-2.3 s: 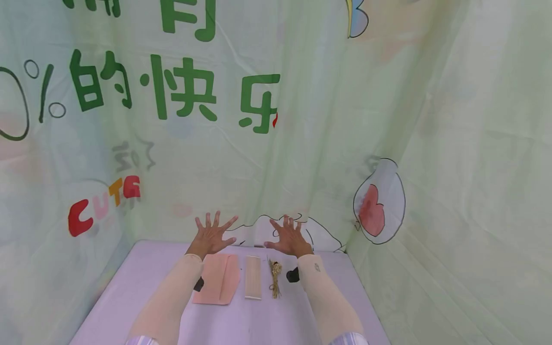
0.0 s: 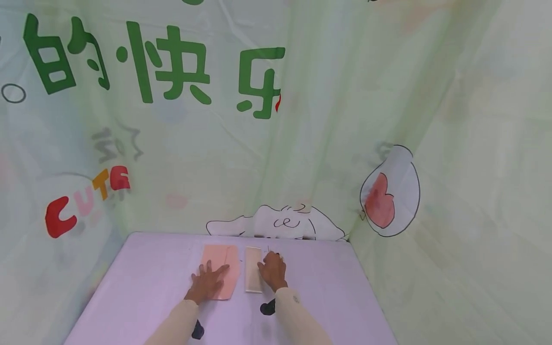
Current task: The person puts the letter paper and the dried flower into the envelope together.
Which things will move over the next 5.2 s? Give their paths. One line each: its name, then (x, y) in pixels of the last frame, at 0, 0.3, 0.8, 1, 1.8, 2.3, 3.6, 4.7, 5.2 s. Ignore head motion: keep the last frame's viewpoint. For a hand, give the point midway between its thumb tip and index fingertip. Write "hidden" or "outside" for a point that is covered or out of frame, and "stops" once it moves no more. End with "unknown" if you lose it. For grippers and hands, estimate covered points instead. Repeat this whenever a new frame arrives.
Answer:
folded cream letter paper: (254, 269) (254, 269) (254, 269) (254, 269) (251, 272) (250, 266) (232, 270) (225, 269) hidden
right hand: (274, 261) (274, 267) (271, 271) (270, 272) (276, 273) (271, 267) (254, 272) (242, 273) (238, 272)

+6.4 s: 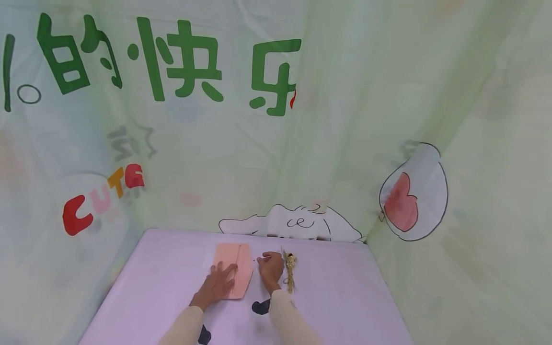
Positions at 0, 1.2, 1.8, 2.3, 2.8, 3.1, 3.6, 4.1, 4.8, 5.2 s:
small dried flower bouquet: (291, 269) (291, 268) (291, 268) (291, 267) (272, 261) (264, 261) (251, 263) (246, 266) (240, 266) (237, 263)
right hand: (274, 256) (305, 269) (305, 271) (305, 269) (287, 262) (278, 263) (266, 265) (260, 266) (251, 266) (249, 267)

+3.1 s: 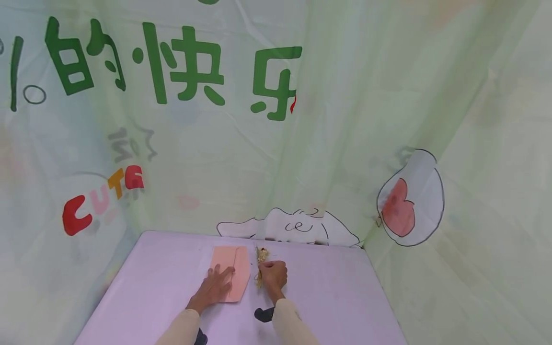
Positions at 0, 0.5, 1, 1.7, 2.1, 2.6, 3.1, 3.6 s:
small dried flower bouquet: (262, 265) (249, 266) (243, 269) (238, 269) (235, 266) (235, 264) hidden hidden
right hand: (275, 266) (264, 268) (258, 269) (249, 269) (246, 270) stops

